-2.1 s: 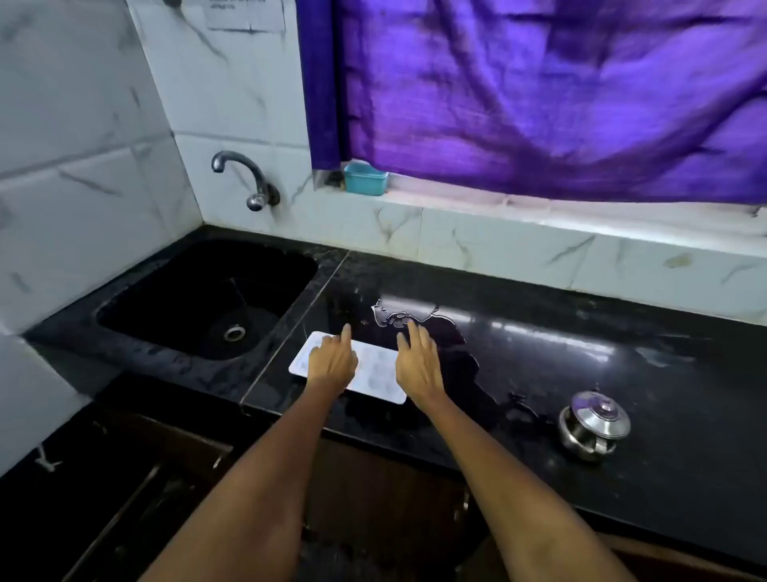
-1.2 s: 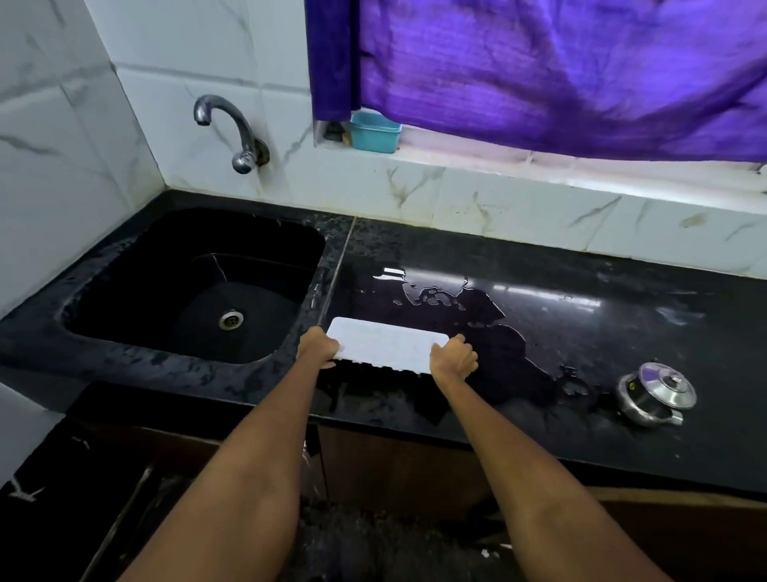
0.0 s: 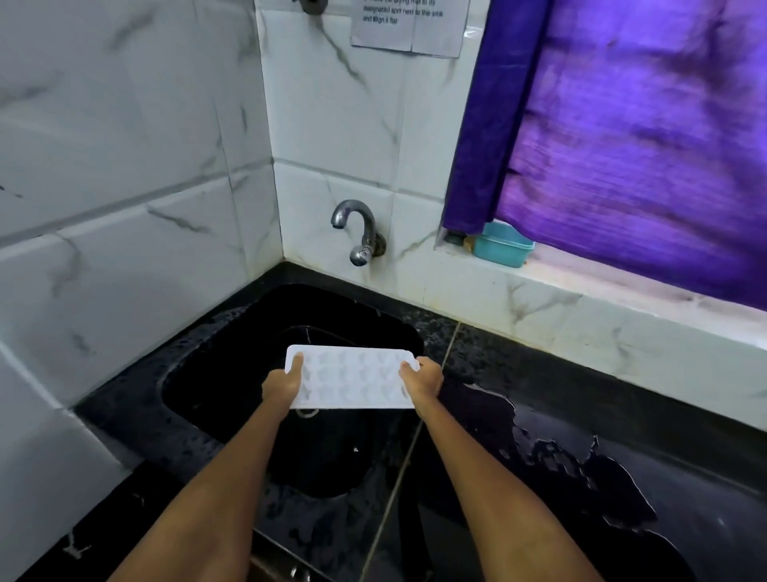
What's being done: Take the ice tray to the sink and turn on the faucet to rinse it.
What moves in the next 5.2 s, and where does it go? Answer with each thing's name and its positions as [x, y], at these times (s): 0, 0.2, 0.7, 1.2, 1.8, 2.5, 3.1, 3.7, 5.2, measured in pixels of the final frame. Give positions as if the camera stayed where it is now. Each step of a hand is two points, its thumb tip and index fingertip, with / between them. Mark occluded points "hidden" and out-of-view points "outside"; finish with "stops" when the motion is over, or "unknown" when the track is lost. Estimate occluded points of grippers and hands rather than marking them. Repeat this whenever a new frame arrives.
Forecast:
white ice cube tray: [352, 377] [345, 362] [329, 340] [330, 332] [339, 325] [375, 305] [374, 291] [382, 299] [342, 290]
left hand: [300, 355]/[289, 379] [299, 336]/[294, 360] [297, 315]/[297, 340] [301, 310]/[295, 328] [313, 305]/[310, 325] [321, 286]/[331, 306] [317, 276]/[330, 297] [323, 271]/[335, 293] [306, 269]/[312, 292]
right hand: [403, 366]/[416, 370] [393, 344]/[407, 351] [346, 253]/[368, 265] [348, 248]/[356, 258] [351, 275]/[353, 280] [335, 287]/[330, 291] [326, 280]/[334, 275] [321, 284]/[344, 288] [313, 270]/[335, 272]

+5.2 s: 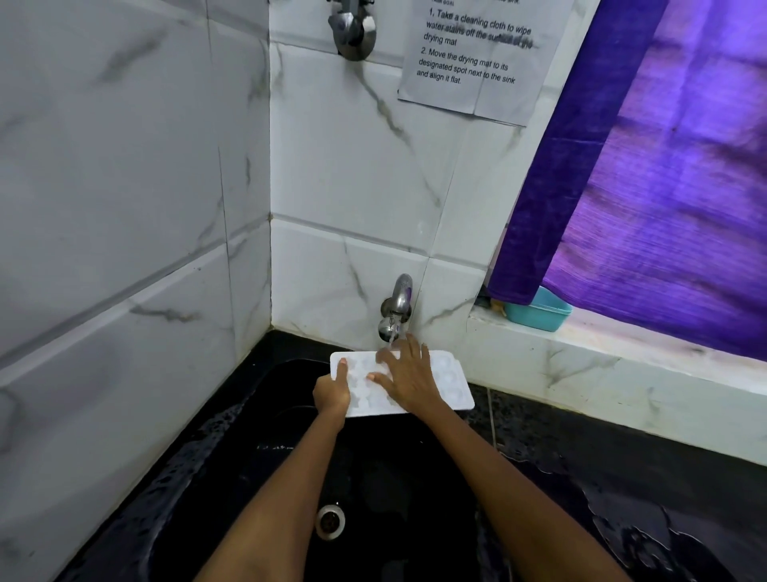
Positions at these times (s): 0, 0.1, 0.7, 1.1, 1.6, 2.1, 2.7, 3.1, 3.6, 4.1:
white ice cube tray: [393, 384] [389, 380] [383, 381] [391, 374] [383, 381] [368, 385] [374, 385] [365, 384] [360, 388] [358, 395]
left hand: [341, 360]/[344, 384] [337, 362]/[339, 385] [332, 355]/[334, 381] [337, 357]/[341, 381] [326, 363]/[328, 386] [309, 365]/[311, 389] [313, 364]/[315, 389] [305, 366]/[308, 392] [298, 369]/[302, 396] [298, 377]/[300, 404]
right hand: [368, 369]/[377, 359] [372, 369]/[386, 360] [367, 372]/[377, 357] [365, 374]/[379, 356] [375, 362]/[396, 360] [360, 367]/[375, 362] [363, 378]/[381, 362] [374, 369]/[393, 359] [372, 372]/[388, 363] [372, 382]/[387, 368]

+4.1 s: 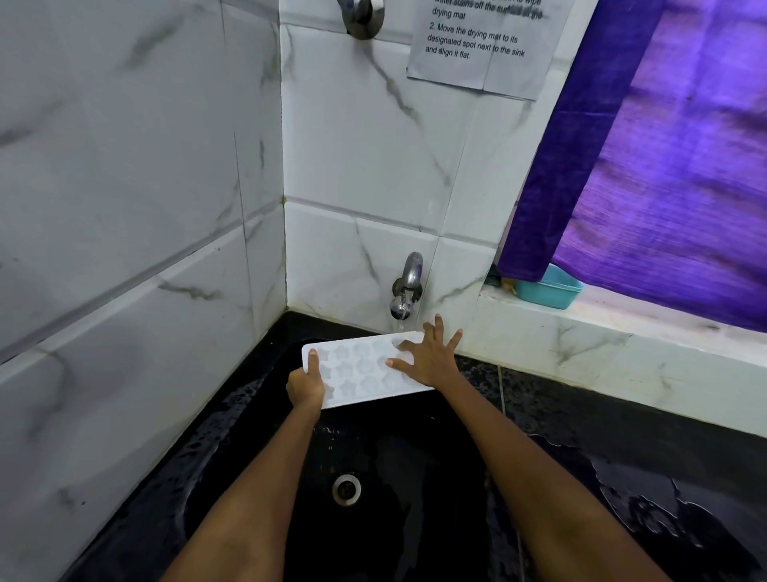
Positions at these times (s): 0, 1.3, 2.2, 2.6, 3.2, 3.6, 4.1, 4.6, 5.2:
white ice cube tray: [372, 368] [354, 371] [372, 401] [360, 373] [357, 372] [353, 366] [356, 362] [370, 353] [371, 350]
left hand: [314, 351]/[317, 377] [291, 353]/[301, 379] [333, 409]/[312, 406] [329, 365]/[320, 375] [305, 359]/[311, 382] [302, 352]/[302, 377] [304, 349]/[304, 375] [321, 339]/[320, 364] [322, 339]/[320, 364]
right hand: [385, 355]/[399, 344] [391, 357]/[396, 344] [429, 399]/[437, 392] [416, 354]/[420, 336] [392, 360]/[399, 350] [390, 358]/[400, 346] [388, 349]/[398, 342] [396, 346]/[400, 335] [389, 350]/[400, 337]

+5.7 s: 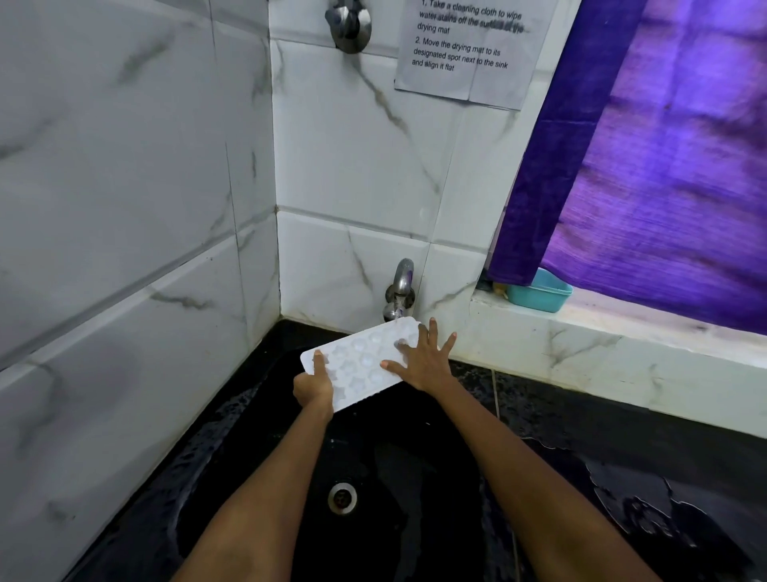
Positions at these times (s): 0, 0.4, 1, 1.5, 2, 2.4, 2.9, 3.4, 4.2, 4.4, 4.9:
white ice cube tray: [367, 362] [384, 359] [386, 346] [383, 351] [400, 344] [398, 340] [399, 339] [409, 338] [418, 340] [401, 346] [393, 387]
left hand: [319, 351]/[320, 376] [334, 343]/[335, 369] [335, 334]/[335, 359] [331, 339]/[332, 363] [349, 331]/[349, 356] [349, 323]/[347, 349] [349, 320]/[351, 346] [361, 317]/[358, 341] [366, 317]/[365, 339] [354, 322]/[359, 347] [342, 381]/[342, 377]
right hand: [384, 359]/[396, 346] [385, 361]/[396, 349] [382, 355]/[395, 338] [380, 358]/[393, 340] [382, 353]/[393, 340] [385, 347]/[395, 335] [380, 348]/[394, 335] [380, 345]/[388, 336] [383, 363]/[388, 341] [438, 327]/[442, 319] [446, 407]/[450, 404]

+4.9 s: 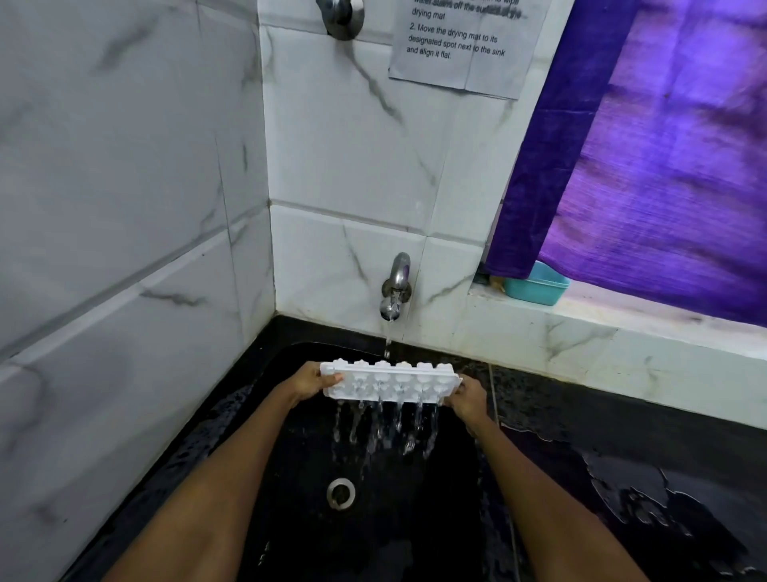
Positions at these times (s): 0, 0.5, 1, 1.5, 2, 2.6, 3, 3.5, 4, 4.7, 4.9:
white ice cube tray: [389, 382] [393, 375] [422, 350] [437, 347] [437, 356] [426, 355] [387, 370] [304, 410] [325, 381] [352, 402] [365, 404]
left hand: [338, 377]/[338, 373] [338, 358]/[349, 371] [374, 323]/[384, 342] [371, 332]/[386, 344] [371, 333]/[383, 351] [355, 337]/[372, 352] [346, 340]/[348, 360] [309, 370]/[296, 361] [277, 376]/[283, 391] [343, 378]/[346, 397] [353, 377]/[353, 397]
right hand: [443, 401]/[447, 398] [448, 383]/[453, 382] [463, 358]/[470, 342] [381, 353]/[384, 342] [384, 361]/[387, 345] [365, 361]/[371, 347] [417, 350]/[412, 349] [393, 378]/[390, 380] [390, 378]/[411, 379] [382, 369]/[388, 340] [386, 362]/[385, 350]

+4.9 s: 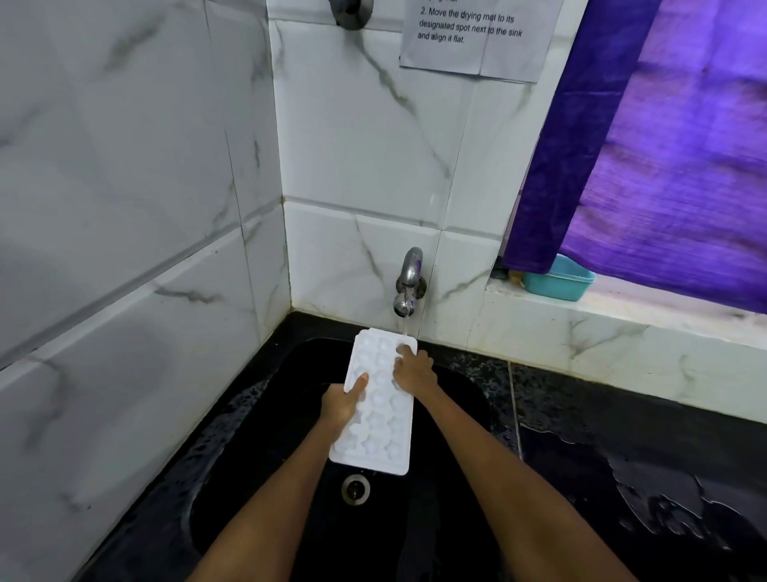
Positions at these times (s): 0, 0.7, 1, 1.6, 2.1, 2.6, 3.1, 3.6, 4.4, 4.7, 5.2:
white ice cube tray: [378, 402] [371, 398] [374, 396] [388, 379] [389, 375] [383, 372] [389, 360] [386, 362] [382, 346] [384, 339] [377, 334]
left hand: [365, 374]/[365, 395] [360, 367]/[359, 389] [361, 367]/[361, 389] [372, 352]/[374, 378] [373, 347]/[373, 374] [365, 348]/[367, 372] [369, 337]/[369, 362] [367, 339]/[367, 364] [360, 328]/[363, 355] [362, 320]/[365, 348] [355, 318]/[362, 344]
right hand: [399, 360]/[399, 347] [384, 354]/[398, 344] [385, 352]/[401, 341] [393, 355]/[405, 339] [390, 349]/[407, 337] [387, 351]/[401, 337] [388, 355]/[403, 336] [387, 357]/[402, 339] [385, 363]/[398, 339] [387, 355]/[401, 333] [381, 356]/[396, 328]

